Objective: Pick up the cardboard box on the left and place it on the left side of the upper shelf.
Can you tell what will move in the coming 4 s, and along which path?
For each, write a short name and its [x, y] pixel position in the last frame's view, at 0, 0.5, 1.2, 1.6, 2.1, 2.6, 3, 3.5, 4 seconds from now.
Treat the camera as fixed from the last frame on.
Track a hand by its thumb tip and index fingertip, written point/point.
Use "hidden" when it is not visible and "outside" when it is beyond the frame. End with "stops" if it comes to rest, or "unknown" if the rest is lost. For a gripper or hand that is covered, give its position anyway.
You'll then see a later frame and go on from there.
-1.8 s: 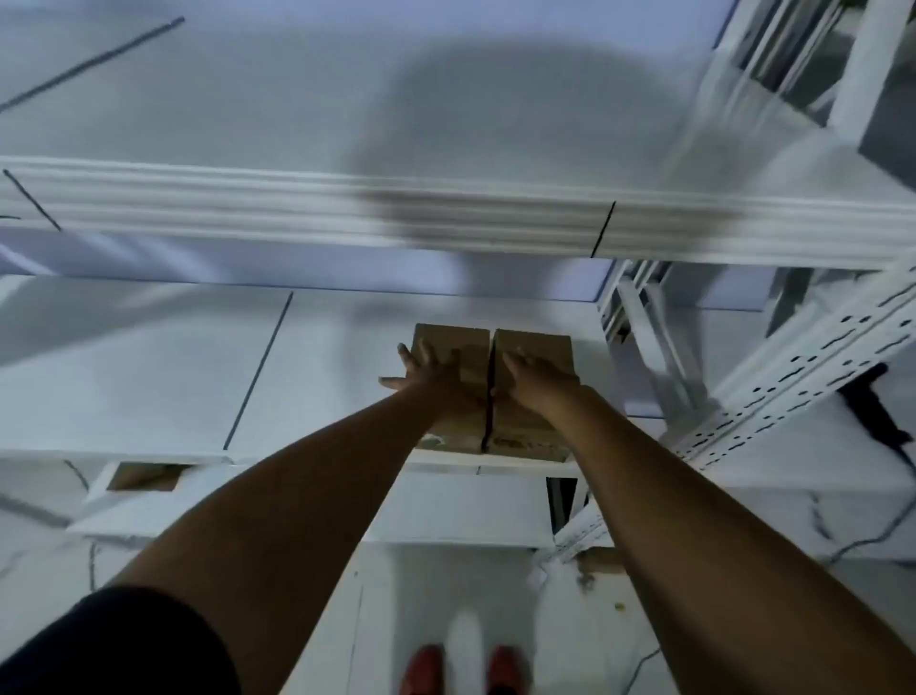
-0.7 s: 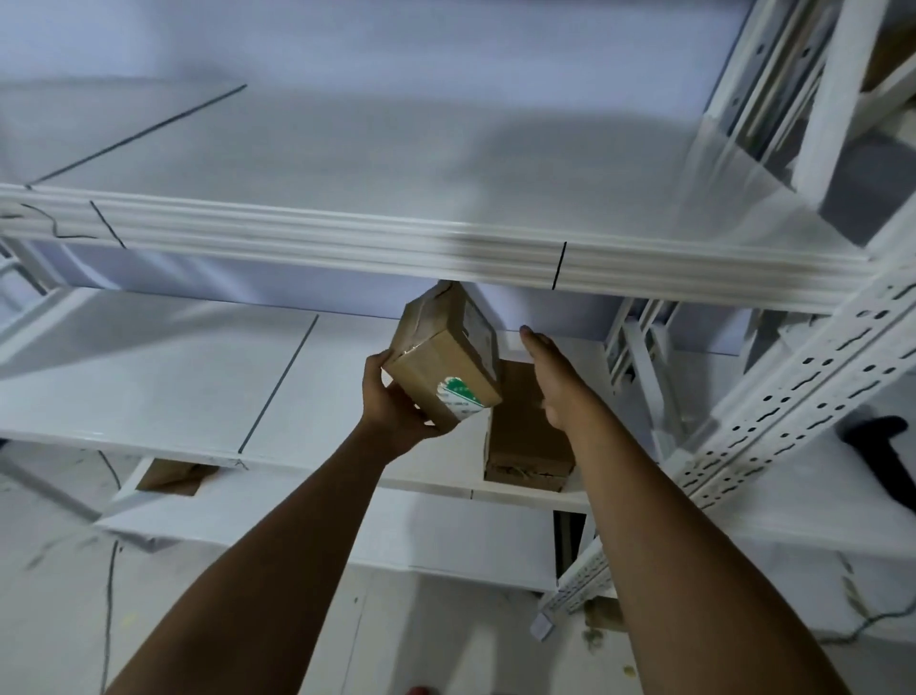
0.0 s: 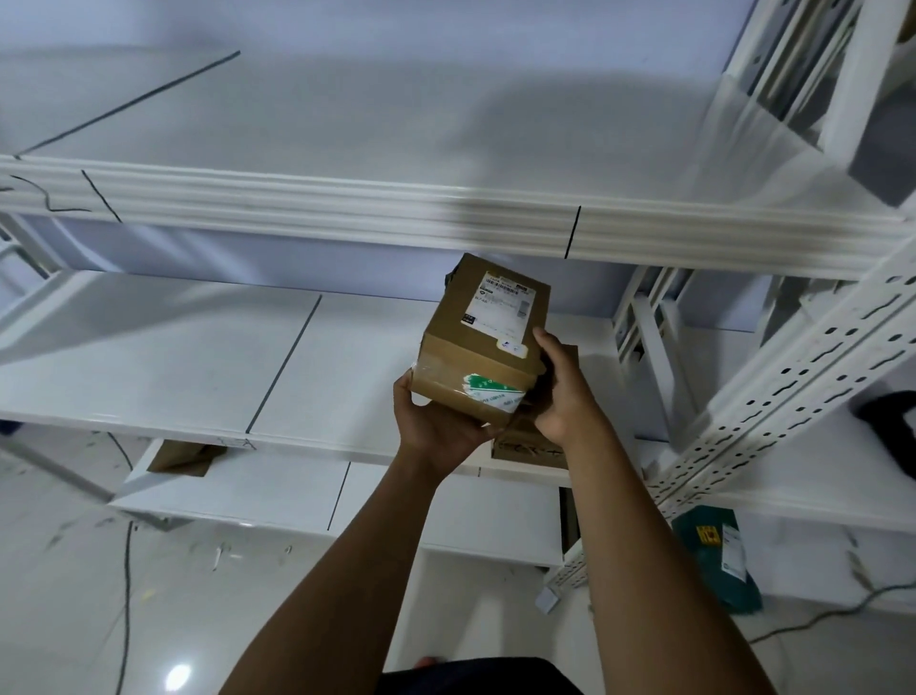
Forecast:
cardboard box with green and white tape: [482, 338] [511, 340] [505, 333] [502, 336] [472, 357] [268, 386] outside outside outside
left hand: [424, 367]/[477, 366] [439, 329]/[438, 329] [467, 364]/[450, 318] [466, 368]/[448, 324] [430, 394]/[414, 356] [206, 450]/[247, 392] outside outside outside
right hand: [529, 330]/[510, 339] [553, 346]/[545, 339] [549, 357]/[550, 310] [546, 363]/[547, 317] [515, 386]/[512, 345] [323, 419]/[355, 349] outside outside outside

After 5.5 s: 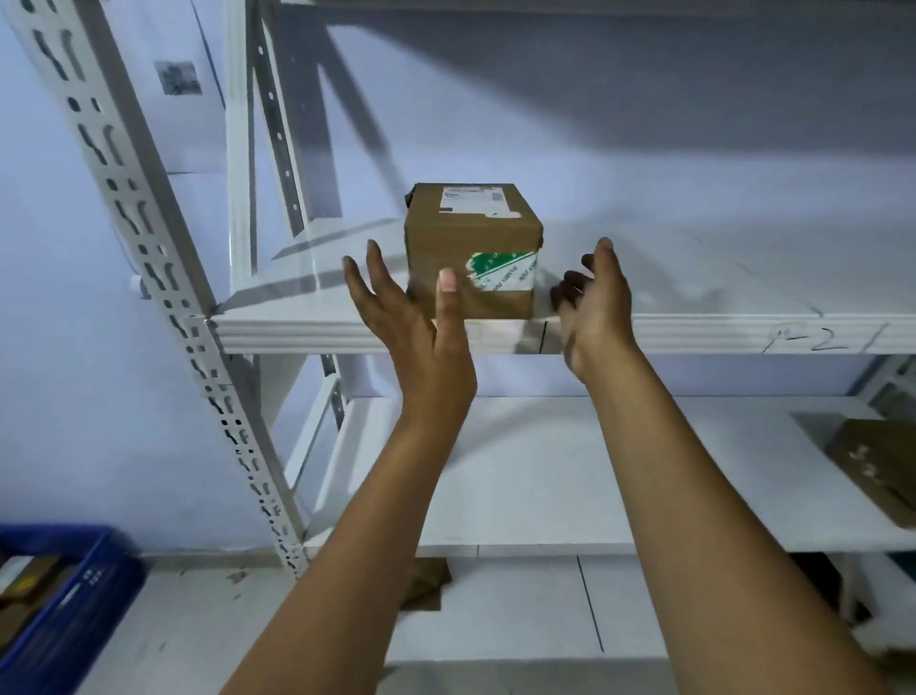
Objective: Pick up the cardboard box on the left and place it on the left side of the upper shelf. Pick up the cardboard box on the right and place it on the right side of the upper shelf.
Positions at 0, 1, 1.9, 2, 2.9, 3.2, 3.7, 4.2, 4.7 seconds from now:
cardboard box with handwritten numbers: [880, 467] [880, 467] [878, 471] [879, 461] [905, 421] outside outside outside outside
left hand: [441, 269]/[373, 245] outside outside/[903, 463] outside/[909, 454] outside outside outside outside outside
right hand: [595, 248]/[569, 259] outside outside outside outside outside outside outside outside

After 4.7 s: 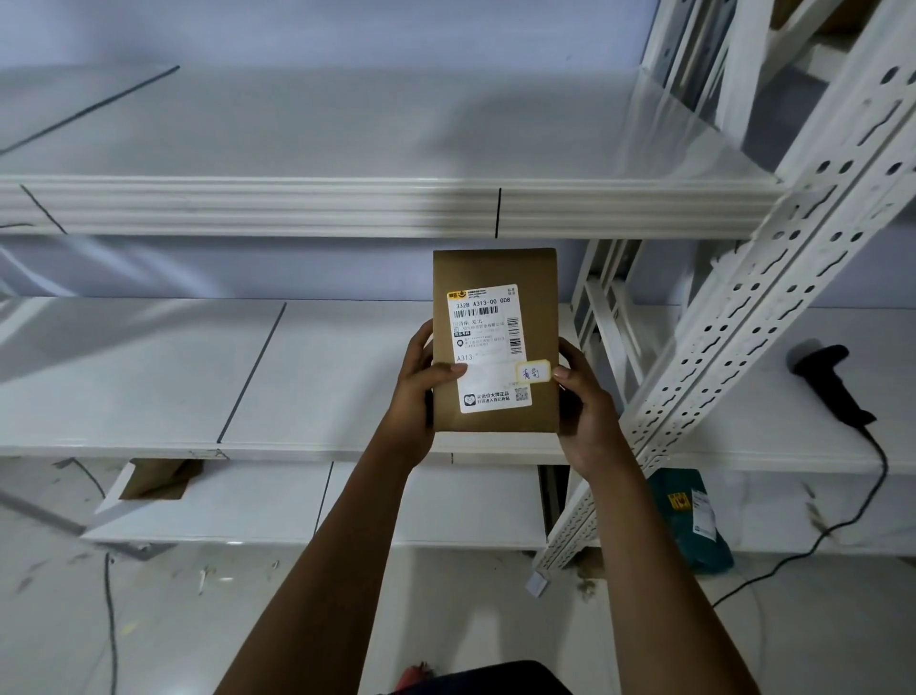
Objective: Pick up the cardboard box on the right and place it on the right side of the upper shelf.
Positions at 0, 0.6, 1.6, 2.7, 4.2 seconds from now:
cardboard box with handwritten numbers: [495, 340] [494, 335] [486, 337] outside outside
left hand: [463, 374]/[448, 327] [462, 372]/[448, 322] [453, 375]/[441, 325] outside outside
right hand: [550, 371]/[543, 345] [550, 367]/[541, 340] [543, 377]/[531, 347] outside outside

